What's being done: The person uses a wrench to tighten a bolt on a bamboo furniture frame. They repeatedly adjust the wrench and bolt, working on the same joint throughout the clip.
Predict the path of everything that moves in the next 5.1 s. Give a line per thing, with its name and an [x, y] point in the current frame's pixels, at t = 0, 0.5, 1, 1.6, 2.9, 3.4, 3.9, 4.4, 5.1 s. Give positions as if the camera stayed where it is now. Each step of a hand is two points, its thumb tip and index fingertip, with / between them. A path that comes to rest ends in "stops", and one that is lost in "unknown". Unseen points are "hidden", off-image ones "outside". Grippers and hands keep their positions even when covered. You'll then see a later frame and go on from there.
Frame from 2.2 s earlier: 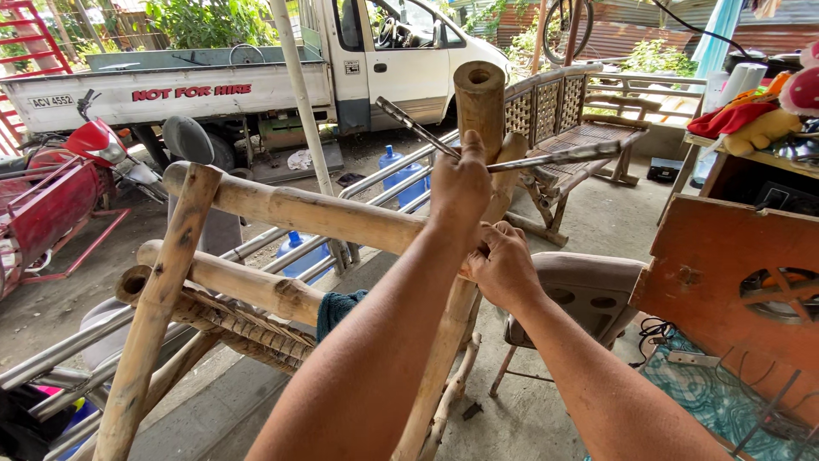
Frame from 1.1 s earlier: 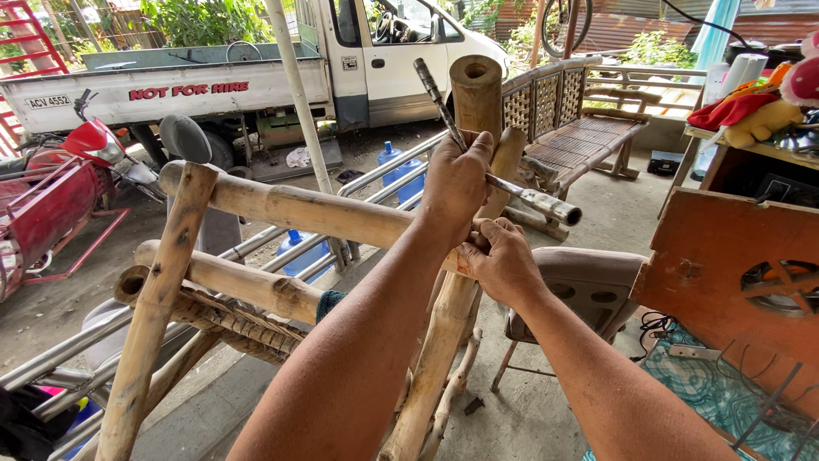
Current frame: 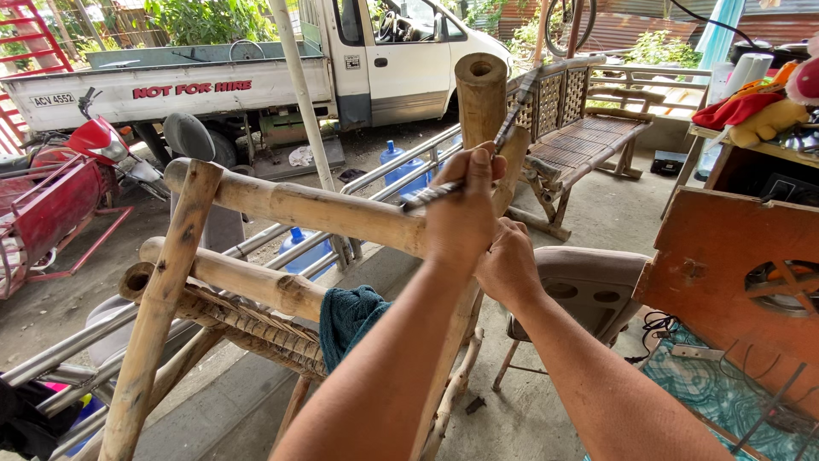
Y-shaped metal socket wrench: [484, 169] [465, 172] [469, 173] [471, 179] [478, 185] [469, 172] [469, 173] [453, 172] [471, 182]
left hand: [482, 151]/[500, 156] [468, 132]/[476, 150] [478, 172]/[477, 165] [480, 167]/[434, 169] [485, 197]/[443, 144] [473, 159]/[477, 156] [485, 179]/[479, 182] [455, 167]/[452, 167] [481, 172]/[475, 156]
right hand: [463, 243]/[468, 235] [469, 235]/[467, 223] [463, 239]/[471, 218] [461, 231]/[463, 215] [463, 234]/[474, 203] [475, 238]/[472, 226] [460, 245]/[473, 220] [462, 245]/[459, 226] [462, 229]/[472, 198]

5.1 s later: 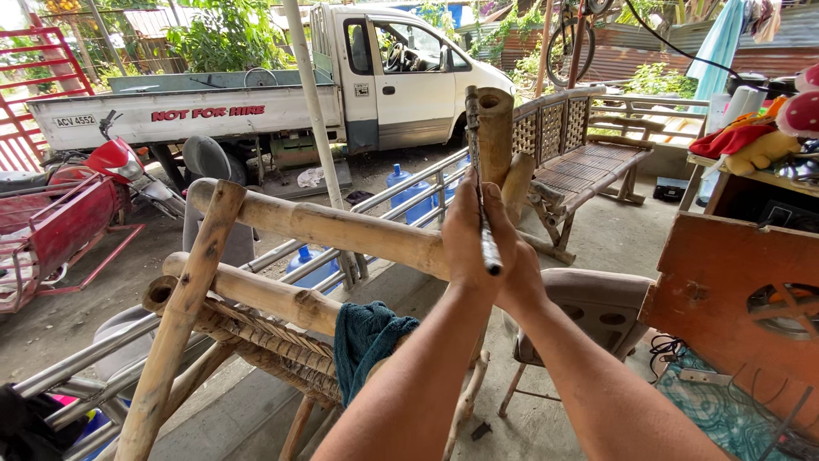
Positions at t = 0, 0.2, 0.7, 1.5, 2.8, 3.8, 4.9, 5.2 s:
Y-shaped metal socket wrench: [481, 202] [483, 193] [484, 187] [483, 195] [463, 201] [473, 204] stops
left hand: [491, 193]/[484, 179] [487, 181]/[497, 171] [495, 172]/[453, 193] [490, 170]/[503, 194] [456, 171]/[479, 194] [518, 218]/[452, 200] [480, 168]/[458, 152] [489, 178]/[500, 158]
right hand: [472, 247]/[481, 217] [479, 255]/[476, 235] [472, 263]/[483, 252] [482, 260]/[484, 247] [469, 270]/[481, 245] [467, 264]/[473, 251] [467, 266]/[473, 244] [470, 256]/[483, 254]

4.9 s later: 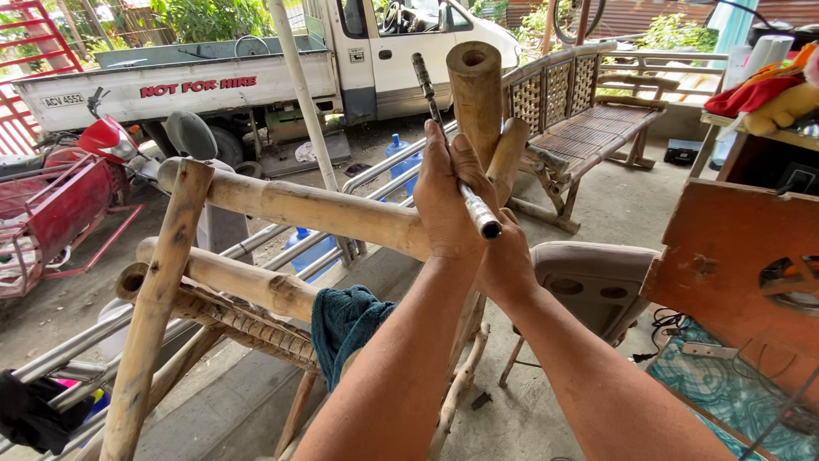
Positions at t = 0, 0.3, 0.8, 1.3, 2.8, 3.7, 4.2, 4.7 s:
Y-shaped metal socket wrench: [454, 173] [455, 167] [458, 160] [462, 152] [686, 403] [684, 431] [703, 434] [691, 421]
small dark metal bolt: hidden [468, 235] [473, 232] [473, 230] hidden outside outside hidden
left hand: [457, 131]/[433, 114] [468, 143]/[481, 119] [473, 143]/[495, 131] [478, 141]/[503, 131] [710, 406]/[704, 400] [707, 431]/[698, 428] [725, 433]/[718, 431] [716, 425]/[709, 420]
right hand: [451, 241]/[457, 217] [454, 230]/[468, 228] [455, 227]/[468, 228] [448, 227]/[467, 226] outside outside outside outside

